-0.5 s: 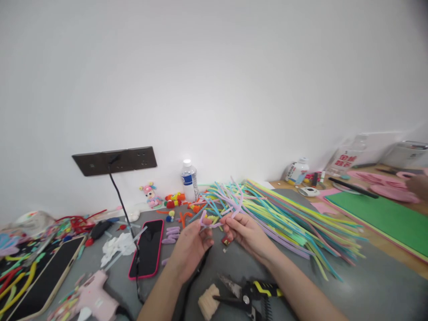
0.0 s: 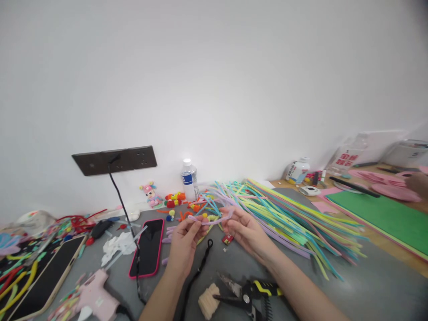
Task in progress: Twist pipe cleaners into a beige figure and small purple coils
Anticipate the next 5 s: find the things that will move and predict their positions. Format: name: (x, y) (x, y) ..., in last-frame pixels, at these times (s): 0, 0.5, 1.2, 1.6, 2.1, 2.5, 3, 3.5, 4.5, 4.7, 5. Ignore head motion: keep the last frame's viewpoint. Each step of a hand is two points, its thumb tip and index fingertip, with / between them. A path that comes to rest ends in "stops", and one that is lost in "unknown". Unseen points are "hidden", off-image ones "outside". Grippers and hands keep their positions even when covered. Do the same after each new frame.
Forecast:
purple pipe cleaner: (224, 218) (232, 218) (237, 214) (233, 215) (253, 216) (252, 245) (268, 240) (209, 197) (230, 204) (224, 207) (223, 208)
left hand: (203, 222)/(201, 220) (215, 231)/(210, 226) (202, 221)/(200, 223) (207, 229)/(208, 232) (212, 228)/(212, 230) (212, 228)/(212, 231) (217, 237)/(218, 236) (218, 240)/(219, 243) (216, 229)/(212, 232) (216, 229)/(213, 236) (218, 230)/(215, 239)
right hand: (227, 223)/(222, 213) (217, 228)/(219, 229) (227, 219)/(229, 222) (223, 225)/(220, 222) (220, 224)/(219, 226) (218, 224)/(220, 231) (219, 226)/(221, 234) (220, 228)/(224, 239) (217, 230)/(220, 231) (216, 230)/(219, 235) (217, 231)/(220, 237)

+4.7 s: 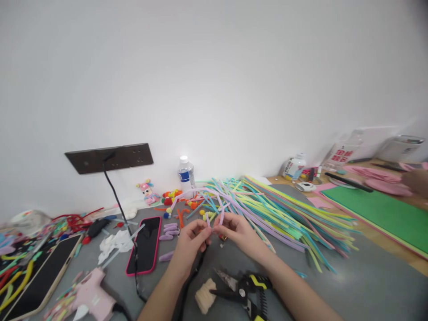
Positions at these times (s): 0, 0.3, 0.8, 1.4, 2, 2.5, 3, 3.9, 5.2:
purple pipe cleaner: (220, 203) (219, 205) (207, 203) (208, 201) (228, 208) (226, 206) (227, 208) (230, 217) (230, 216)
left hand: (212, 225)/(209, 233) (214, 226)/(212, 235) (217, 236)/(211, 245) (216, 239)/(213, 247) (209, 230)/(212, 230) (207, 231)/(212, 231) (207, 230)/(213, 234) (210, 224)/(206, 224) (214, 225)/(211, 224)

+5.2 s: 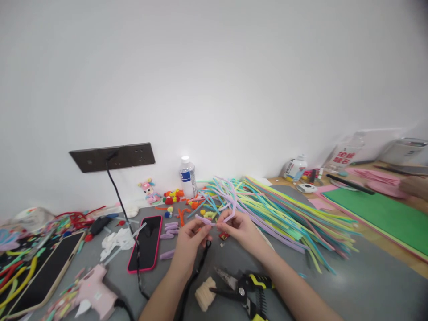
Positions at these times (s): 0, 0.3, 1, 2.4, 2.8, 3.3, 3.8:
purple pipe cleaner: (231, 216) (229, 218) (222, 224) (225, 217) (225, 217) (222, 217) (227, 217)
left hand: (214, 224)/(212, 223) (213, 226)/(212, 224) (225, 255)/(221, 260) (215, 235)/(219, 241) (213, 236)/(220, 240) (217, 234)/(217, 234) (214, 227)/(212, 229)
right hand: (215, 224)/(220, 228) (215, 227)/(218, 231) (216, 246)/(221, 247) (214, 227)/(224, 225) (213, 228)/(221, 224) (214, 225)/(221, 225) (219, 222)/(221, 222)

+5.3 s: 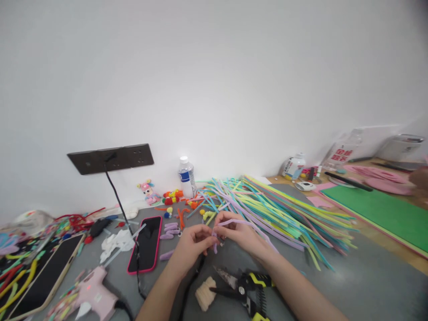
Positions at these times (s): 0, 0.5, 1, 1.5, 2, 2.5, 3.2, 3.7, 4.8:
purple pipe cleaner: (229, 222) (232, 225) (230, 231) (216, 238) (227, 223) (224, 220) (226, 218) (223, 218) (218, 214)
left hand: (221, 238)/(218, 239) (217, 235)/(213, 236) (215, 231)/(211, 236) (204, 222)/(202, 225) (213, 228)/(209, 223) (212, 228)/(211, 228) (212, 226)/(210, 227) (211, 223)/(208, 228) (213, 225)/(209, 238)
right hand: (212, 228)/(218, 230) (213, 228)/(216, 230) (210, 229)/(214, 232) (206, 240)/(200, 230) (214, 224)/(212, 227) (214, 223)/(217, 227) (216, 222)/(217, 222) (214, 220)/(216, 225) (212, 227)/(214, 232)

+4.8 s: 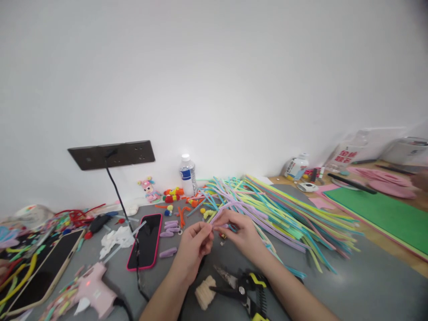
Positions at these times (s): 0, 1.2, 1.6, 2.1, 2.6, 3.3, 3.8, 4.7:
purple pipe cleaner: (219, 213) (217, 215) (223, 222) (222, 221) (222, 222) (221, 234) (219, 233) (220, 230)
left hand: (215, 223)/(210, 237) (220, 231)/(213, 244) (220, 232)/(213, 244) (216, 237)/(218, 237) (223, 239)/(222, 237) (227, 249)/(221, 248) (221, 239)/(214, 243) (213, 226)/(205, 232)
right hand: (213, 226)/(215, 231) (220, 226)/(220, 215) (220, 225)/(220, 226) (218, 226)/(221, 229) (218, 228)/(220, 231) (217, 237)/(218, 239) (215, 231)/(219, 233) (215, 228)/(212, 233)

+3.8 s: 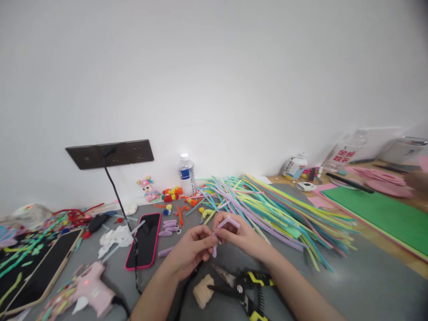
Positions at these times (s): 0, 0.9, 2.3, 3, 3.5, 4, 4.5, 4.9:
purple pipe cleaner: (217, 232) (218, 229) (217, 227) (219, 226) (217, 233) (217, 248) (214, 245) (207, 236)
left hand: (219, 238)/(212, 242) (211, 225)/(203, 231) (211, 225)/(203, 230) (213, 235)/(211, 234) (216, 230)/(219, 236) (223, 253)/(216, 251) (219, 237)/(208, 240) (210, 225)/(203, 230)
right hand: (213, 230)/(217, 232) (213, 227)/(210, 232) (215, 224)/(213, 229) (218, 224)/(219, 226) (215, 229)/(219, 232) (217, 241)/(218, 241) (218, 231)/(221, 237) (213, 230)/(208, 233)

